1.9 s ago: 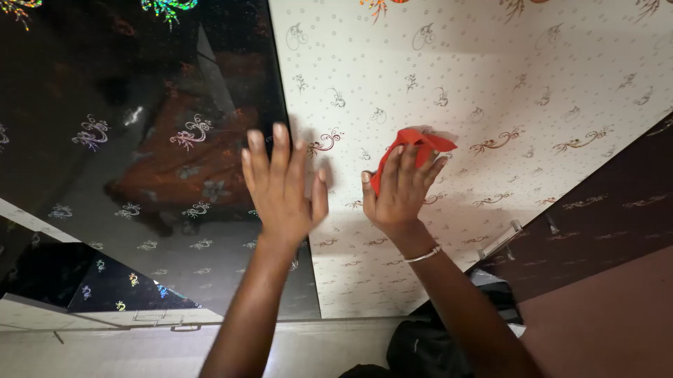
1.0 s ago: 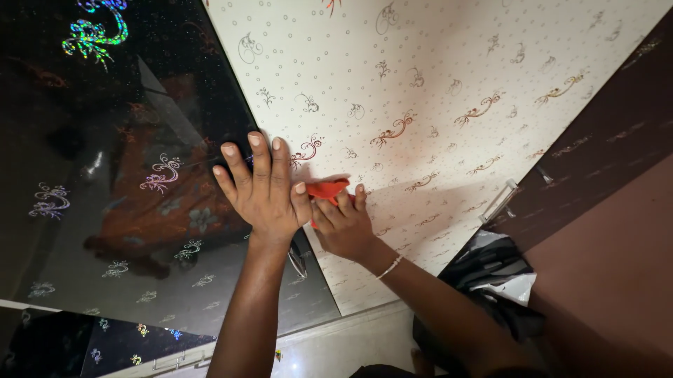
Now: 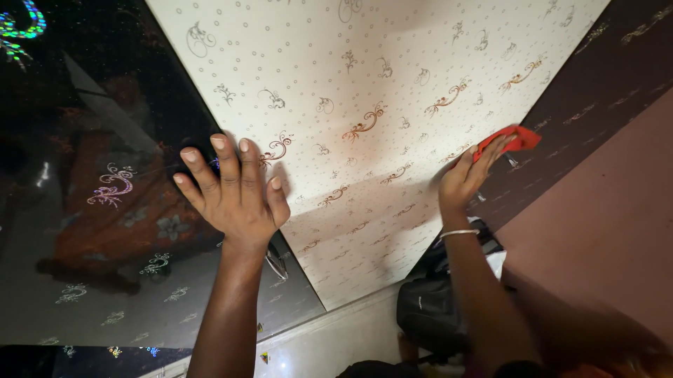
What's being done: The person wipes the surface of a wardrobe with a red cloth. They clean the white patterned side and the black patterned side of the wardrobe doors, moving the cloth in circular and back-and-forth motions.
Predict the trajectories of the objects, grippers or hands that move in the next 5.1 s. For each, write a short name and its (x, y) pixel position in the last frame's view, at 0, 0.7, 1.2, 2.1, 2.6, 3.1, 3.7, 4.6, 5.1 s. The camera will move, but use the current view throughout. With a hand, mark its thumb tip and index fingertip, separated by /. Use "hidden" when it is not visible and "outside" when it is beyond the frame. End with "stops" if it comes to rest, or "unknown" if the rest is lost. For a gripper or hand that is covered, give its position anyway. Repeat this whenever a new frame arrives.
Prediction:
red cloth: (510, 140) (322, 201) (306, 219) (434, 178) (365, 192) (480, 154) (492, 164) (459, 208) (492, 171)
left hand: (269, 178)/(243, 137) (273, 173)/(250, 138) (274, 170)/(252, 136) (274, 172)/(254, 140) (273, 172)/(253, 144) (263, 173)/(242, 143) (266, 175)/(233, 150) stops
right hand: (472, 146)/(505, 135) (298, 230)/(305, 204) (286, 236)/(282, 223) (406, 199)/(423, 175) (357, 212)/(349, 192) (457, 175)/(468, 153) (468, 174)/(490, 158) (450, 206)/(466, 201) (497, 167)/(502, 158)

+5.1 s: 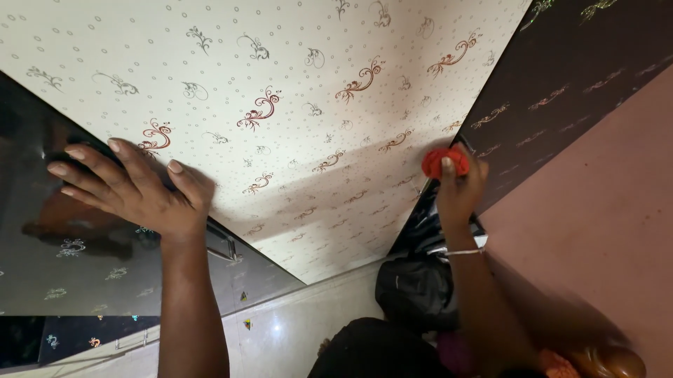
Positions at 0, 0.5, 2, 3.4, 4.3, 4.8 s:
red cloth: (444, 163) (415, 168) (444, 178) (440, 145) (399, 156) (444, 133)
left hand: (165, 167)/(110, 141) (167, 167)/(109, 144) (310, 194)/(298, 171) (310, 194)/(298, 172) (310, 195)/(299, 172) (297, 215)/(288, 184)
right hand: (447, 159)/(457, 149) (396, 181)/(408, 170) (431, 188)/(435, 178) (433, 157)/(448, 143) (378, 169)/(389, 150) (425, 138)/(443, 125)

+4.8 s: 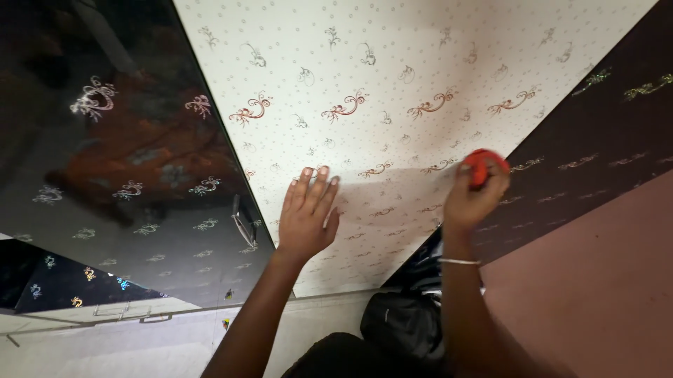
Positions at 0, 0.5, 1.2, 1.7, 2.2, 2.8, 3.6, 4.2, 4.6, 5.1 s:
red cloth: (484, 167) (430, 165) (301, 154) (283, 214) (338, 167) (341, 205) (377, 211) (355, 202) (366, 200) (338, 191)
left hand: (334, 209)/(335, 178) (266, 181)/(256, 154) (249, 188)/(247, 161) (245, 197)/(253, 177) (248, 200)/(255, 180) (255, 203)/(256, 179) (264, 204)/(260, 178) stops
right hand: (465, 167)/(484, 160) (419, 166)/(436, 155) (287, 174)/(278, 156) (273, 233)/(266, 224) (322, 177)/(321, 167) (333, 220)/(328, 210) (368, 224)/(369, 209) (343, 215)/(343, 199) (356, 212)/(360, 199) (327, 203)/(327, 187)

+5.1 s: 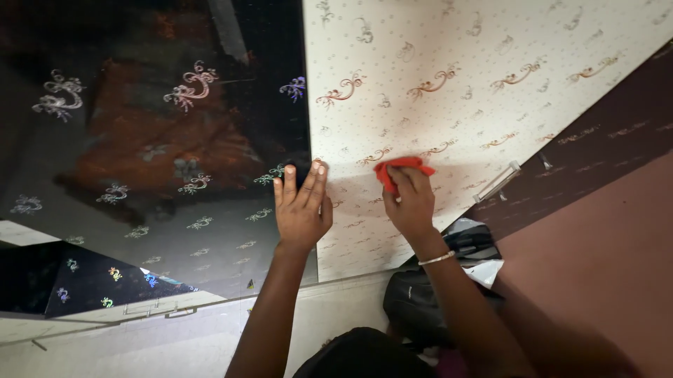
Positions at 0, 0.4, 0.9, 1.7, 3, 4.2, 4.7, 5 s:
red cloth: (401, 171) (385, 152) (335, 180) (340, 198) (461, 193) (455, 219) (452, 236) (453, 232)
left hand: (322, 193)/(322, 167) (322, 189)/(318, 171) (317, 197)/(307, 181) (319, 209)/(321, 192) (336, 237)/(316, 215) (396, 241)/(371, 218) (441, 236)/(439, 232) (422, 226)/(425, 223)
right hand: (388, 184)/(390, 168) (371, 164)/(379, 145) (321, 196)/(317, 181) (327, 215)/(324, 206) (453, 209)/(449, 197) (468, 214)/(460, 206) (470, 245)/(457, 231) (482, 237)/(470, 227)

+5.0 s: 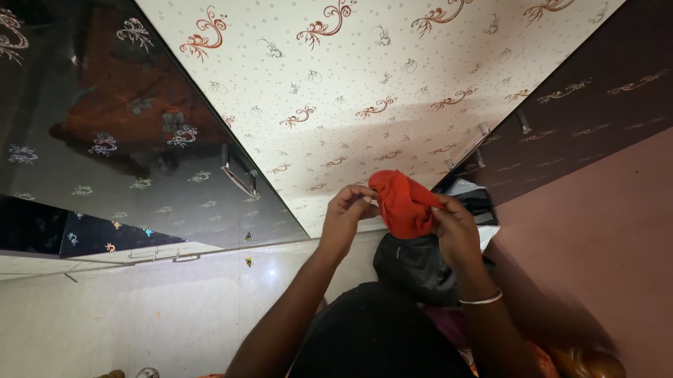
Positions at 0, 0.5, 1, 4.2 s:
red cloth: (404, 204) (390, 254) (420, 179) hidden
left hand: (366, 197)/(372, 194) (400, 240)/(400, 218) (425, 179)/(429, 172) unknown
right hand: (438, 210)/(428, 199) (408, 232)/(397, 224) (432, 187)/(455, 159) unknown

